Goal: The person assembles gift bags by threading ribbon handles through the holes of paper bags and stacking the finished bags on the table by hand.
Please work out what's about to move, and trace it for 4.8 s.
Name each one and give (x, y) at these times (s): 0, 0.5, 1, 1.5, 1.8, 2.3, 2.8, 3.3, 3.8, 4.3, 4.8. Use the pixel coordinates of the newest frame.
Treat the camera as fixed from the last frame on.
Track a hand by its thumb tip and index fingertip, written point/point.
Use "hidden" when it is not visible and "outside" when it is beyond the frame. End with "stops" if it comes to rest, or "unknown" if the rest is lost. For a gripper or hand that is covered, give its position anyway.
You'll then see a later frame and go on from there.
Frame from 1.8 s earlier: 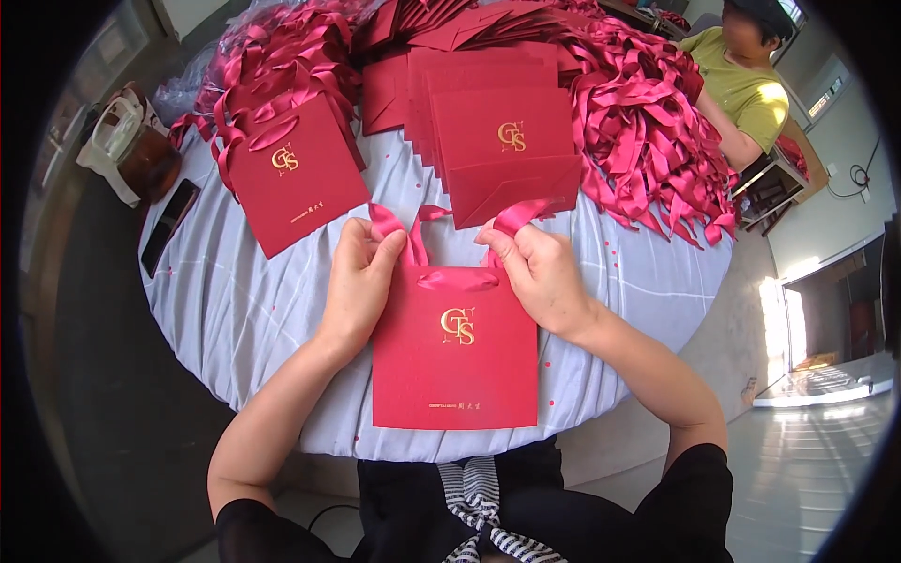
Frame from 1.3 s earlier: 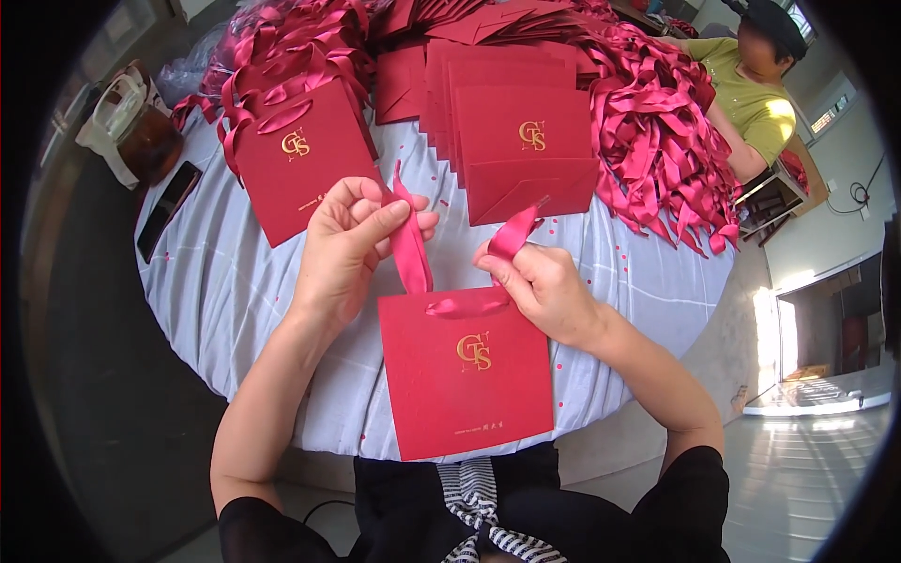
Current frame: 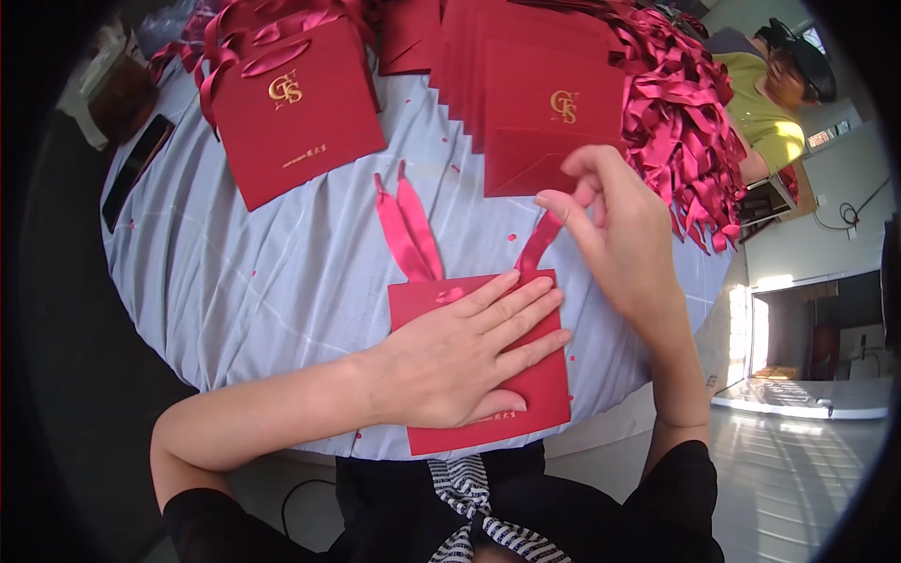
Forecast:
red gift bag with ribbon handles: (481, 363) (477, 366) (485, 370) (489, 357) (478, 357) (433, 278) (318, 156) (283, 124) stops
red paper gift bag: (555, 124) (555, 124) (555, 124) (555, 124) (555, 124) (555, 124) (555, 124) (530, 125) (575, 153) (530, 206) (513, 196)
left hand: (524, 404)/(567, 327) (528, 405)/(563, 330) (523, 404)/(557, 332) (477, 298)/(445, 267) (483, 289)/(452, 262) (360, 268)/(305, 153) (303, 202)/(303, 116) (475, 99)/(517, 34) (510, 97)/(536, 71) (464, 201)/(495, 176) (455, 172)/(476, 141)
right hand: (542, 203)/(574, 176) (416, 260)/(441, 250) (417, 236)/(427, 222) (552, 252)/(552, 271) (536, 266)/(524, 272) (505, 182)/(462, 159) (421, 38)/(423, 26) (602, 119)/(606, 104) (650, 161)/(641, 136) (606, 240)/(603, 204) (611, 232)/(614, 212)

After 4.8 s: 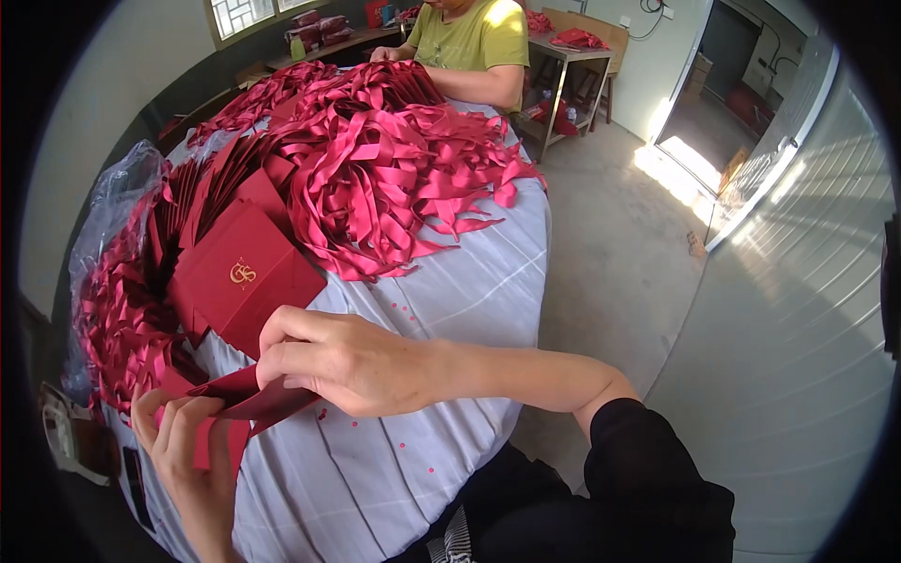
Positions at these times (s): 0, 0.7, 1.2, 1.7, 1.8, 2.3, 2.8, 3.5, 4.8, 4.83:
red paper gift bag: (260, 398) (291, 405) (273, 396) (254, 391) (256, 394) (252, 392) (257, 392) (248, 393) (259, 383) (260, 383)
pink satin ribbon: hidden hidden hidden (355, 356) (354, 371) (349, 377) (347, 368) (340, 375) (239, 399) (239, 399)
pink satin ribbon: hidden hidden hidden (447, 287) (467, 308) (457, 317) stops
left hand: (217, 425)/(204, 409) (237, 451)/(225, 444) (218, 441)/(201, 426) (208, 440)/(193, 430) (207, 438)/(196, 428) (211, 430)/(199, 425) (209, 430)/(197, 425) (199, 431)/(188, 423) (210, 414)/(217, 398) (211, 415)/(217, 399)
right hand: (296, 383)/(274, 380) (290, 368)/(248, 353) (337, 193)/(340, 192) (378, 338)/(370, 326) (383, 351)/(374, 343) (390, 400)/(372, 389) (367, 423)/(364, 410) (376, 407)/(354, 394) (234, 403)/(228, 393) (235, 403)/(229, 395)

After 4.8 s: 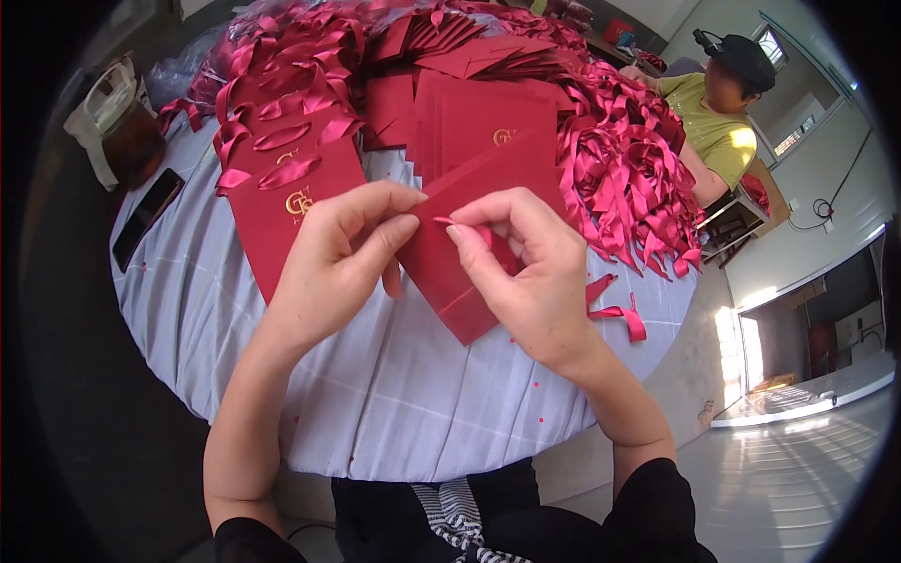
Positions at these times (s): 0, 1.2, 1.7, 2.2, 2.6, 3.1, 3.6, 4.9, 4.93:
red paper gift bag: (476, 236) (465, 257) (488, 277) (505, 278) (506, 291) (512, 293) (476, 249) (489, 245) (487, 243)
pink satin ribbon: (476, 234) (466, 238) (501, 312) (517, 308) (481, 312) (478, 322) (478, 279) (516, 313) (512, 310)
left hand: (408, 219)/(424, 211) (423, 251)/(435, 203) (441, 274)/(463, 244) (457, 289)/(452, 264) (445, 285)/(438, 265) (455, 289)/(458, 267) (420, 244)/(426, 229) (482, 201)/(493, 183) (479, 201)/(488, 183)
right hand: (461, 232)/(469, 221) (481, 254)/(492, 226) (486, 245)/(475, 242) (452, 157)/(443, 167) (397, 89)/(389, 105) (383, 90)/(380, 109) (505, 312)/(519, 301) (584, 239)/(553, 234) (569, 239)/(539, 237)

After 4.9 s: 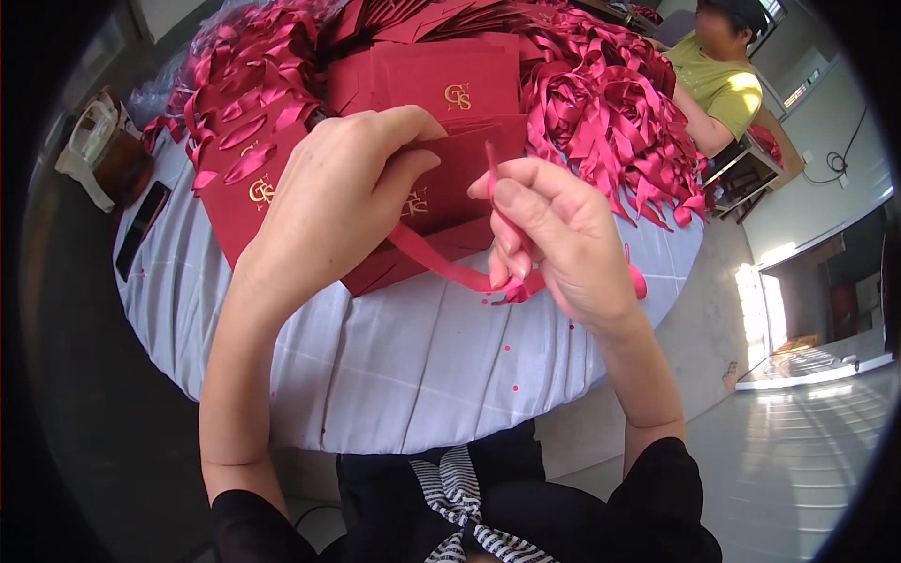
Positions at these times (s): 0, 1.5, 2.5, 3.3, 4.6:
red paper gift bag: (427, 201) (458, 207) (477, 231) (480, 253) (483, 230)
pink satin ribbon: (450, 269) (456, 267) (496, 271) (501, 277) (488, 147)
left hand: (410, 159)/(420, 139) (429, 199)/(451, 160) (448, 224)/(466, 198) (446, 233)/(450, 215) (448, 227)/(450, 210)
right hand: (505, 184)/(476, 187) (478, 188)/(501, 143) (499, 211)/(489, 197) (513, 193)/(503, 195) (489, 200)/(431, 169)

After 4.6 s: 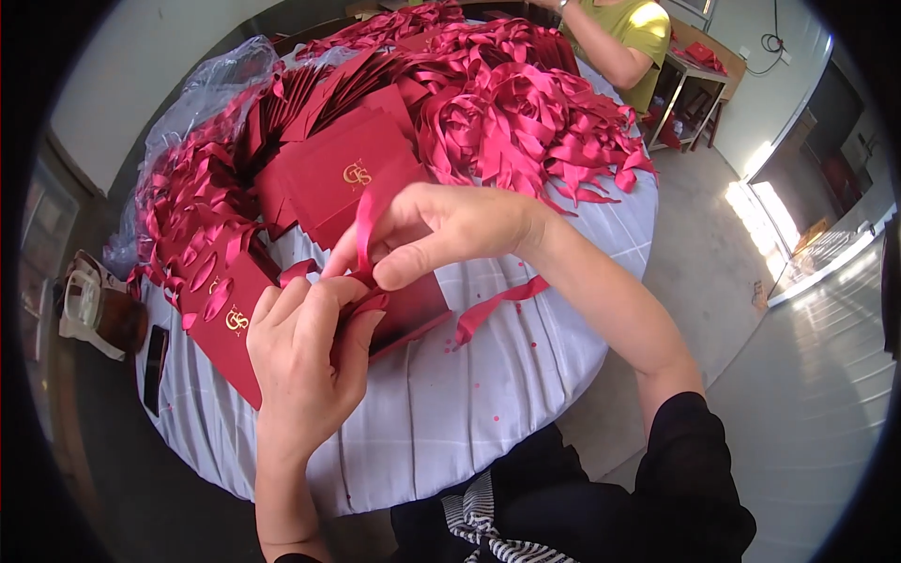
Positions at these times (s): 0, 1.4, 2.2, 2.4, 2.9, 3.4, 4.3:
red paper gift bag: (394, 303) (389, 311) (378, 342) (382, 349) (380, 370) (389, 337) (389, 337)
pink satin ribbon: (369, 232) (370, 232) (357, 302) (362, 309) (363, 321) (367, 284) (356, 235)
left hand: (369, 309)/(356, 300) (381, 297)/(358, 294) (261, 301)/(299, 342) (281, 284)/(324, 310) (319, 287)/(313, 300) (328, 317)/(308, 307) (307, 317)/(322, 300)
right hand: (381, 281)/(336, 268) (375, 289)/(343, 266) (363, 232)/(361, 241) (362, 248)/(360, 254) (353, 289)/(380, 291) (371, 230)/(369, 249) (378, 226)/(360, 202)

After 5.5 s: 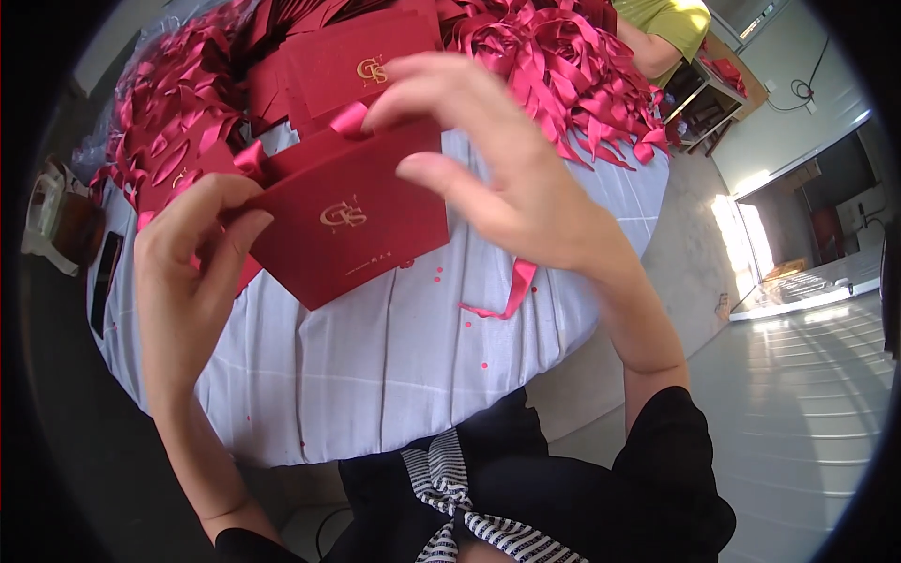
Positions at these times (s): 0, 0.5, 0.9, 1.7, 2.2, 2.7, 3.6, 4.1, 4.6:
red paper gift bag: (349, 214) (339, 205) (348, 233) (341, 225) (326, 214) (331, 265) (397, 247) (392, 244) (348, 248)
pink satin ribbon: (349, 121) (325, 110) (327, 125) (330, 120) (303, 134) (328, 144) (377, 164) (418, 149) (379, 137)
pink satin ribbon: (521, 281) (441, 259) (329, 185) (328, 230) (348, 220) (429, 290) (351, 297) (357, 261) (267, 247)
left hand: (252, 226)/(249, 206) (245, 202)/(251, 183) (270, 200)/(288, 194) (293, 227)/(291, 197) (306, 238)/(306, 194) (306, 244)/(281, 197) (350, 283)/(327, 253) (359, 283)/(345, 233) (298, 233)/(292, 193)
right hand: (410, 173)/(395, 126) (465, 276)/(460, 263) (334, 191)/(329, 180) (336, 218)/(343, 205) (341, 210)/(352, 189) (324, 217)/(343, 194) (282, 157)/(302, 160) (239, 79)/(251, 91) (298, 247)/(318, 156)

